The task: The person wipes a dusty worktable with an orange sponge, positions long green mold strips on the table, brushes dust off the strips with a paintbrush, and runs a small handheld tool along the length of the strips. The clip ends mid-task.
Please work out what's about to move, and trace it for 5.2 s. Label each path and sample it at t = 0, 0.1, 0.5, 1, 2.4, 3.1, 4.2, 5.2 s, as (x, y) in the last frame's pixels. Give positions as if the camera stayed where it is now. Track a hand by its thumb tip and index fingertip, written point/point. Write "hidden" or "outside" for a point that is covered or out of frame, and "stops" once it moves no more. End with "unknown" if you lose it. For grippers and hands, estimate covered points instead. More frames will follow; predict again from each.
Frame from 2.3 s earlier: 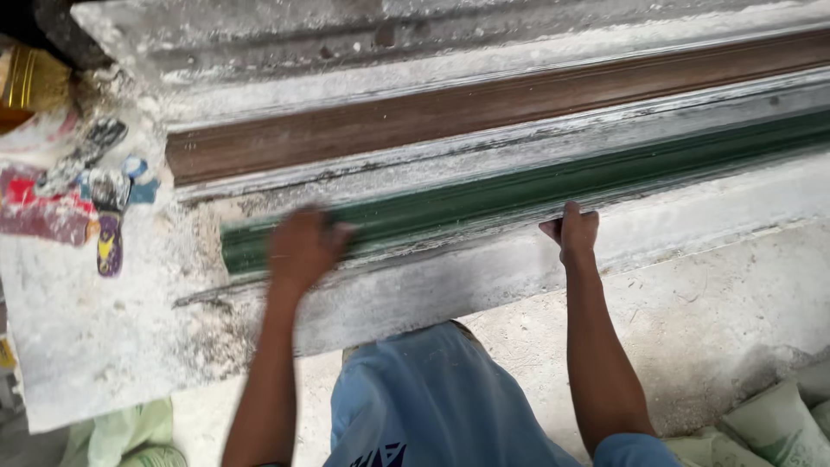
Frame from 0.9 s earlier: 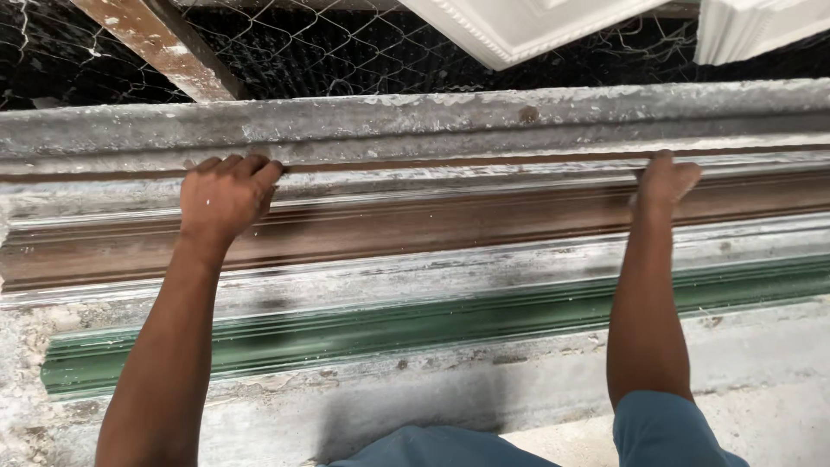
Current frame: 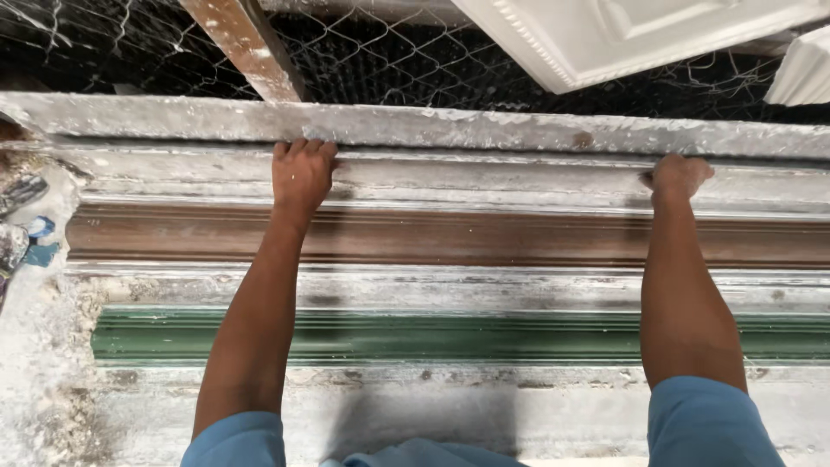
long brown mold strip: (499, 239) (499, 239) (499, 239) (508, 206) (520, 149) stops
long olive-green mold strip: hidden hidden hidden (515, 251) (476, 233) (518, 226) (509, 168) (509, 168)
long dark green mold strip: (493, 337) (493, 337) (493, 337) (493, 337) (493, 337) (493, 337) (493, 337) (487, 315)
left hand: (348, 151)/(335, 149) (345, 152)/(335, 149) (408, 255)/(403, 215) (411, 222)/(406, 201) (152, 231)/(110, 215) (98, 189)/(111, 220) (67, 167)/(80, 166) (109, 303)/(96, 300)
right hand: (673, 148)/(701, 156) (673, 151)/(697, 157) (601, 260)/(642, 262) (654, 200)/(667, 211) (478, 268)/(500, 256) (515, 227)/(533, 238) (450, 200)/(477, 188) (514, 337)/(519, 334)

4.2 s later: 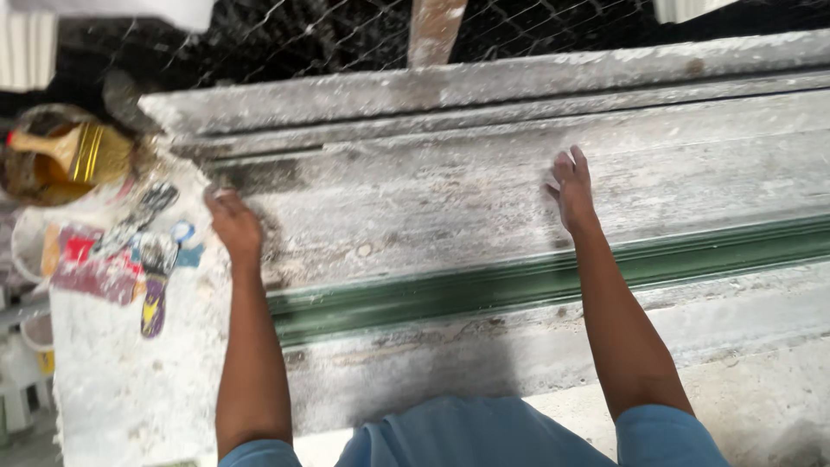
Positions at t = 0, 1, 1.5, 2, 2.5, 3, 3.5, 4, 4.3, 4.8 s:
long dark green mold strip: (558, 278) (571, 262) (560, 205) (581, 253) (573, 139) (570, 158) (558, 130) (487, 105) stops
left hand: (215, 169)/(217, 169) (255, 298)/(237, 298) (478, 251)/(469, 206) (474, 292)/(494, 270) (461, 169)/(474, 155) (446, 167)/(462, 158) (467, 139)/(471, 125) (486, 164)/(478, 129) (439, 284)/(424, 250) (107, 275)/(74, 275)
right hand: (560, 151)/(573, 138) (627, 273)/(625, 270) (598, 208)/(591, 220) (825, 217)/(824, 220) outside (818, 107)/(829, 114) (787, 90)/(796, 102) (576, 208)/(564, 190) (454, 227)/(410, 239) (242, 338)/(246, 312)

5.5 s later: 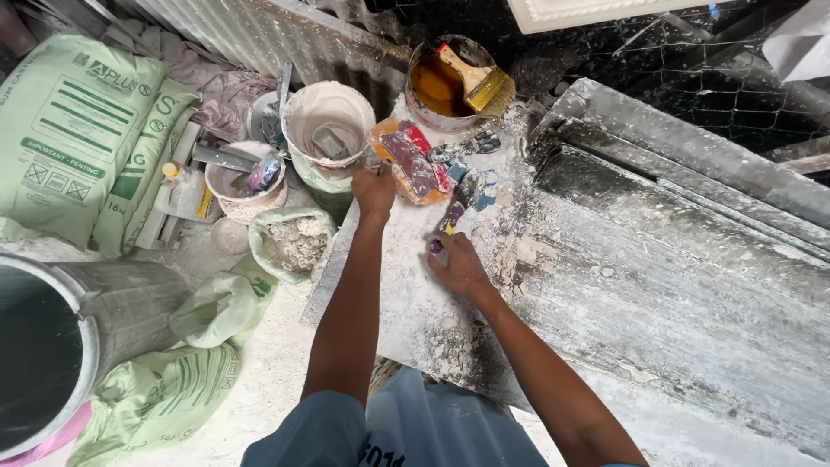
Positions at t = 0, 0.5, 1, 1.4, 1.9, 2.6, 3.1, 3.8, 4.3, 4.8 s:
flat orange scraper pad: (407, 163) (303, 219) (279, 316) (336, 207) (464, 313) (437, 305) (419, 253) (530, 266) (532, 258) (547, 254)
purple-and-yellow-handled putty knife: (456, 208) (401, 237) (408, 221) stops
left hand: (394, 153)/(388, 156) (289, 214)/(269, 209) (273, 322)/(273, 311) (333, 220)/(331, 208) (467, 298)/(453, 268) (451, 286)/(423, 254) (430, 240)/(424, 214) (542, 258)/(535, 225) (546, 248)/(538, 213) (566, 237)/(559, 208)
right hand: (425, 256)/(427, 238) (427, 269)/(429, 257) (429, 252)/(427, 243) (452, 264)/(452, 241) (537, 368)/(549, 350) (587, 465)/(601, 454) (596, 360)/(618, 350) (583, 363)/(602, 351) (582, 363)/(599, 353) (572, 359)/(590, 344)

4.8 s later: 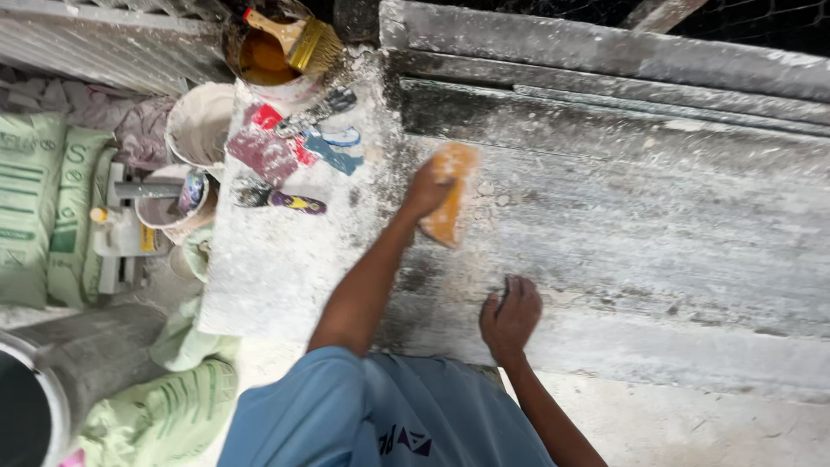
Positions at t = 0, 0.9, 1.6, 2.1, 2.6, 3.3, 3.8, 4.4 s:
flat orange scraper pad: (449, 195) (516, 207) (404, 369) (410, 433) (495, 386) (385, 357) (370, 319) (386, 292)
left hand: (461, 172)/(448, 144) (521, 195)/(518, 176) (385, 366)/(375, 355) (395, 435)/(383, 424) (480, 388)/(462, 378) (386, 342)/(357, 327) (363, 310)/(343, 288) (390, 279)/(381, 254)
right hand: (494, 294)/(511, 275) (594, 262)/(602, 241) (453, 286)/(459, 289) (432, 345)/(434, 347) (499, 307)/(500, 307) (542, 309)/(531, 286) (582, 307)/(580, 284) (599, 314)/(604, 288)

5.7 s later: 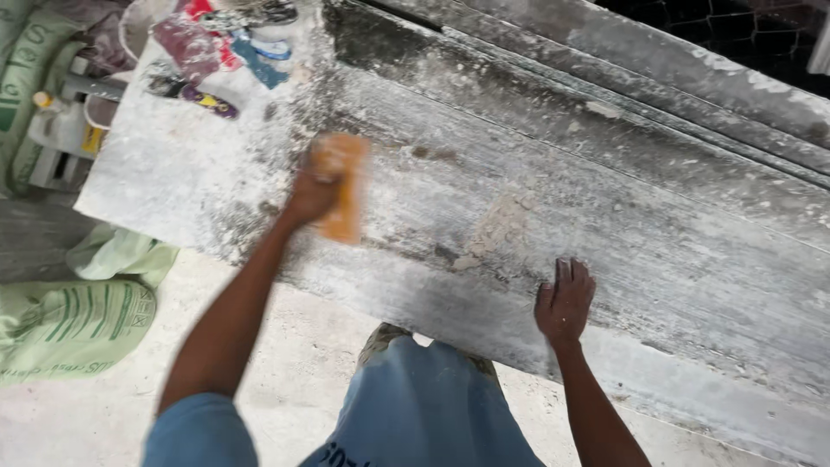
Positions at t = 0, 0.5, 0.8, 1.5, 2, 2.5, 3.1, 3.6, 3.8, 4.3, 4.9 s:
flat orange scraper pad: (342, 188) (539, 240) (415, 141) (563, 98) (617, 133) (411, 164) (545, 227) (550, 293) (585, 311) (347, 284) (425, 341)
left hand: (344, 167)/(346, 151) (549, 212)/(557, 195) (444, 135)/(437, 120) (551, 106)/(551, 99) (601, 129)/(624, 125) (418, 142)/(415, 138) (555, 204)/(550, 194) (568, 270)/(577, 252) (597, 302)/(593, 277) (356, 273)/(355, 268) (430, 330)/(439, 329)
right hand: (548, 282)/(564, 260) (560, 288)/(579, 266) (551, 284)/(571, 265) (631, 271)/(648, 253) (653, 188)/(695, 169) (663, 254)/(676, 235) (671, 336)/(695, 320) (661, 333)/(682, 315) (678, 337)/(697, 321) (597, 395)/(568, 376) (583, 441)/(568, 423)

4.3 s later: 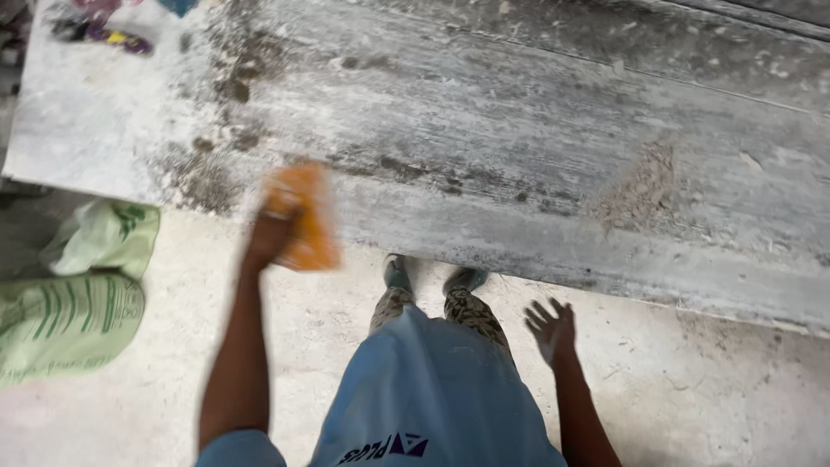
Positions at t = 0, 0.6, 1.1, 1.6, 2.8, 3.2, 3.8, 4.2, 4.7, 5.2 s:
flat orange scraper pad: (302, 217) (387, 259) (444, 221) (510, 292) (662, 277) (518, 197) (666, 218) (530, 152) (599, 137) (665, 150)
left hand: (309, 204)/(309, 201) (390, 247)/(401, 246) (447, 218)/(460, 190) (499, 301)/(505, 281) (669, 293)/(675, 292) (514, 197)/(500, 177) (674, 207)/(663, 178) (539, 142)/(533, 123) (610, 120)/(602, 96) (682, 159)/(668, 145)
right hand: (572, 294)/(546, 285) (564, 340)/(550, 329) (566, 322)/(556, 311) (515, 297)/(493, 293) (692, 331)/(681, 317) (740, 295)/(730, 286) (726, 250)/(744, 232) (719, 254)/(742, 240) (734, 252)/(764, 239) (734, 245)/(762, 232)

